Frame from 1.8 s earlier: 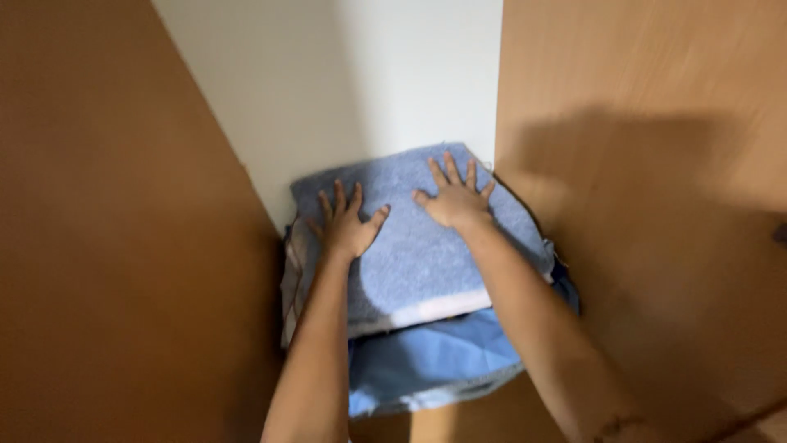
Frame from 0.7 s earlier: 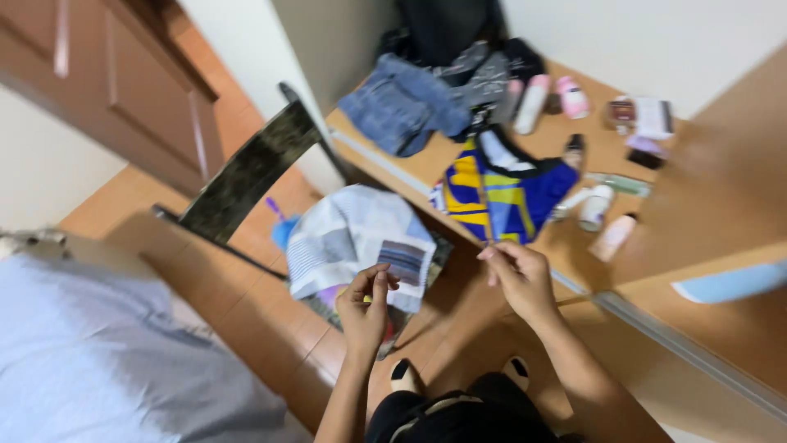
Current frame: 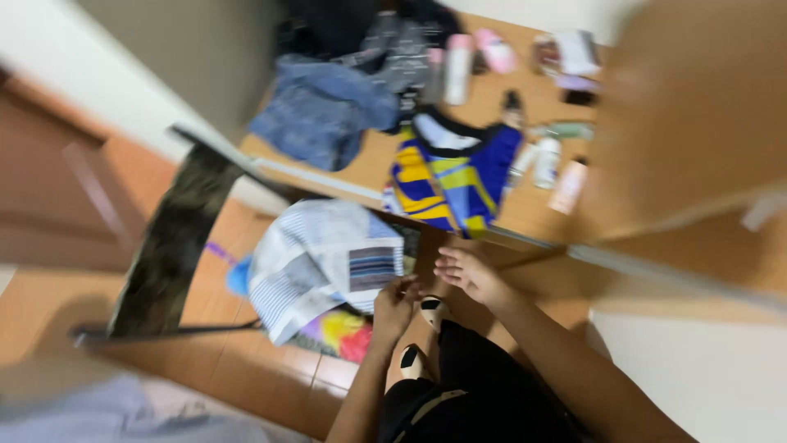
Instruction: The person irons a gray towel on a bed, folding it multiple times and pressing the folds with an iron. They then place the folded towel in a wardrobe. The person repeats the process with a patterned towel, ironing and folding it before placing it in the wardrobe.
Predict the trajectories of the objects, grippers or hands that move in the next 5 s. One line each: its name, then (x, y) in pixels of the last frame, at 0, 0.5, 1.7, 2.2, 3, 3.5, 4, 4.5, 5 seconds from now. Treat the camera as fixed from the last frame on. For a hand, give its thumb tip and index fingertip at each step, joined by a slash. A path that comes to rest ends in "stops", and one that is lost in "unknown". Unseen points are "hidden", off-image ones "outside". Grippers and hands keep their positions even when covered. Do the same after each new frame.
blue and yellow folded jersey: (450, 172) (450, 172) (457, 193) (489, 208) (585, 265) (624, 280) (643, 274) (592, 249) (581, 253)
wooden cabinet door with metal edge: (670, 295) (670, 295) (686, 274) (724, 289) (713, 317) (751, 319) stops
left hand: (411, 289)/(412, 280) (461, 263)/(459, 257) (432, 225)/(437, 220) (455, 218)/(457, 210) (530, 264)/(529, 252) (548, 298)/(548, 291) (550, 273)/(552, 284) (528, 240)/(523, 234) (526, 256)/(529, 245)
right hand: (449, 255)/(439, 256) (495, 266)/(486, 269) (564, 258)/(555, 263) (609, 334)/(605, 344) (675, 404)/(687, 405) (600, 311)/(591, 304) (625, 315)/(623, 303) (615, 236)/(625, 241) (596, 260)/(602, 262)

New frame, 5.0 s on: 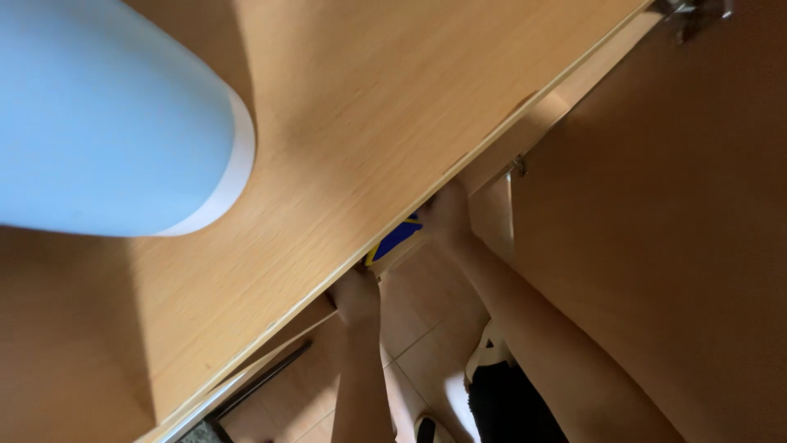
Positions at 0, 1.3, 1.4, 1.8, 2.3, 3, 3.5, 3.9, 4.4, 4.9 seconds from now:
blue and yellow folded jersey: (393, 240) (235, 367) (235, 367) (235, 367) hidden hidden hidden hidden hidden hidden
blue and white patchwork towel: (249, 425) (249, 425) (249, 425) (249, 425) (249, 425) outside outside hidden hidden outside
left hand: (363, 266)/(351, 250) outside outside outside outside outside outside outside unknown
right hand: (417, 196)/(424, 185) outside outside outside outside outside unknown

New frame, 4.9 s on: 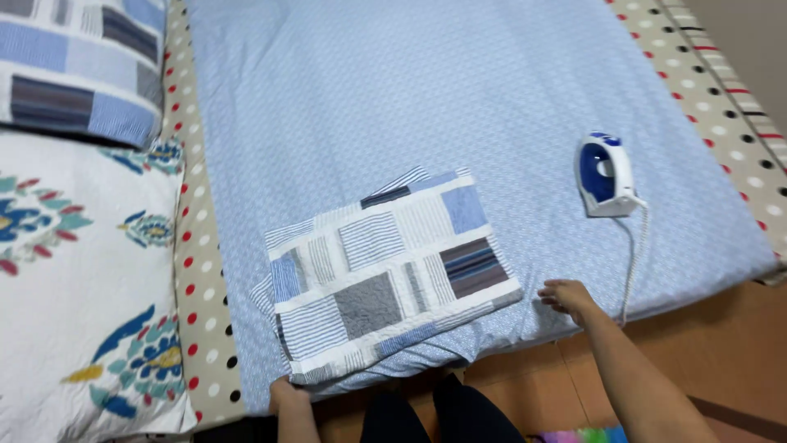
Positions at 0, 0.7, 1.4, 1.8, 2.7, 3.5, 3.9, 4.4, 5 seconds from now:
blue and white patchwork towel: (387, 273) (419, 273) (416, 295) (412, 285) (369, 216) (402, 197) (407, 209) stops
left hand: (282, 366)/(278, 364) (323, 320)/(313, 318) (319, 327)/(311, 350) (301, 335)/(298, 343) (224, 259)/(226, 267) (313, 299)/(315, 293) (343, 309)/(331, 313) (329, 306)/(318, 308) (323, 225)/(316, 237)
right hand: (541, 289)/(539, 282) (527, 282)/(548, 277) (476, 203)/(488, 207) (452, 180)/(454, 183) (476, 102)/(472, 104) (544, 215)/(543, 210) (532, 216)/(539, 217) (539, 216)/(544, 216) (481, 142)/(488, 146)

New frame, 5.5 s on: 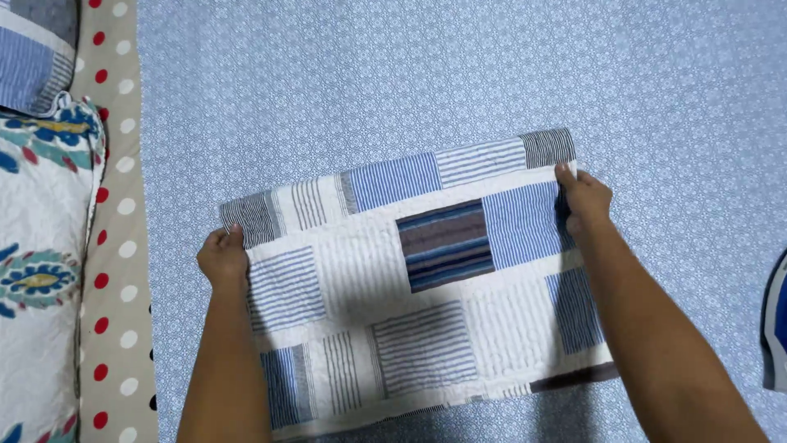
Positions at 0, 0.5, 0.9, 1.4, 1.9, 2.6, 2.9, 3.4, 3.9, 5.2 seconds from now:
blue and white patchwork towel: (416, 281) (412, 286) (399, 280) (433, 295) stops
blue and white iron: (776, 320) (776, 320) (776, 320) (776, 320) (776, 320) (784, 295) (651, 370) (390, 340) (389, 370) (483, 228)
left hand: (235, 229)/(231, 234) (276, 381)/(269, 366) (267, 381)/(237, 375) (446, 366)/(434, 322) (559, 339)/(537, 295) (570, 334)/(557, 293) (494, 369)/(480, 329) (329, 408)/(295, 389) (327, 423)/(326, 432) (313, 411)/(320, 426)
right hand: (562, 169)/(563, 173) (567, 332)/(577, 331) (580, 331)/(601, 336) (516, 357)/(530, 316) (700, 366)/(705, 343) outside (680, 437)/(691, 395) (373, 367)/(394, 340) (364, 396)/(386, 375) (466, 241)/(484, 247)

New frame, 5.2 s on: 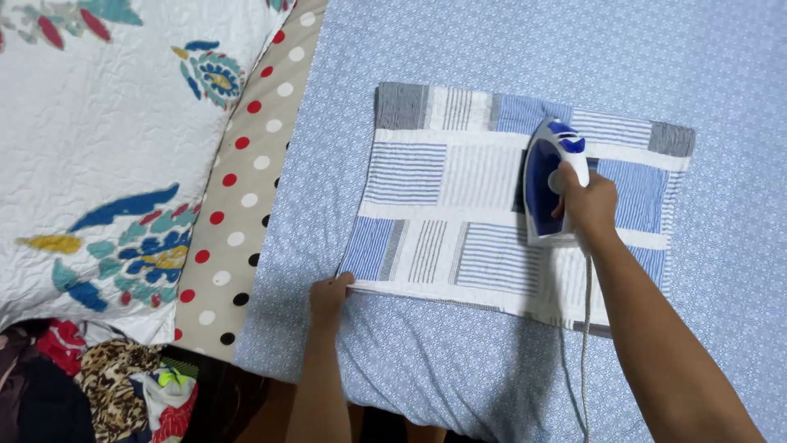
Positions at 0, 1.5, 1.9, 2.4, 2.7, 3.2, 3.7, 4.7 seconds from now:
blue and white iron: (556, 182) (543, 139) (543, 165) (568, 171) (631, 168) (640, 189) (642, 240) (633, 278)
left hand: (348, 277)/(348, 292) (378, 120)/(375, 123) (376, 120)/(370, 125) (521, 166)/(520, 135) (524, 166)/(521, 132) (534, 187)/(529, 154) (567, 233)/(566, 200) (562, 270)/(583, 243)
right hand: (552, 174)/(558, 191) (547, 121)/(559, 146) (552, 153)/(564, 172) (576, 166)/(581, 187) (643, 157)/(640, 178) (648, 178)/(646, 199) (647, 227)/(649, 244) (640, 268)/(631, 286)

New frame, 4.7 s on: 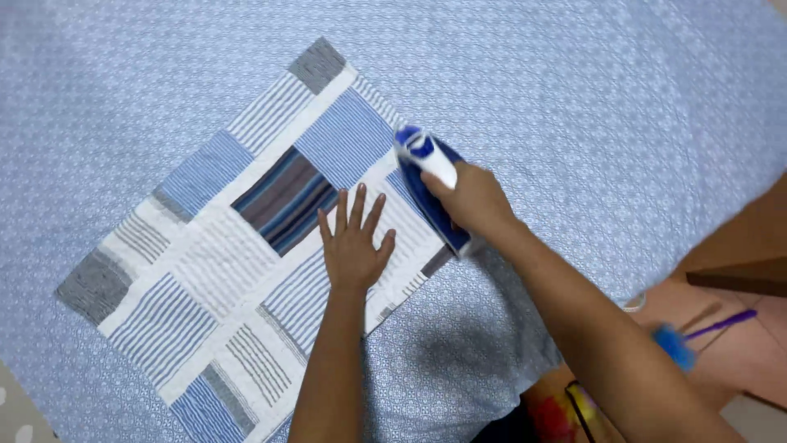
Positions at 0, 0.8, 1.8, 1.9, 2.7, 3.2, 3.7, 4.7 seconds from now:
blue and white iron: (434, 187) (516, 198) (461, 193) (394, 242) (228, 310) (247, 364) (288, 385) (186, 214)
left hand: (395, 231)/(384, 196) (316, 288)/(285, 265) (256, 315)/(214, 309) (236, 325)/(194, 325) (235, 381)/(234, 393) (234, 399)/(226, 386) (225, 392)/(219, 383) (135, 273)/(140, 282)
right hand: (426, 177)/(445, 191) (509, 190)/(528, 202) (442, 195)/(477, 194) (386, 250)/(413, 226) (218, 317)/(238, 288) (242, 376)/(256, 345) (286, 400)/(305, 371) (153, 210)/(201, 211)

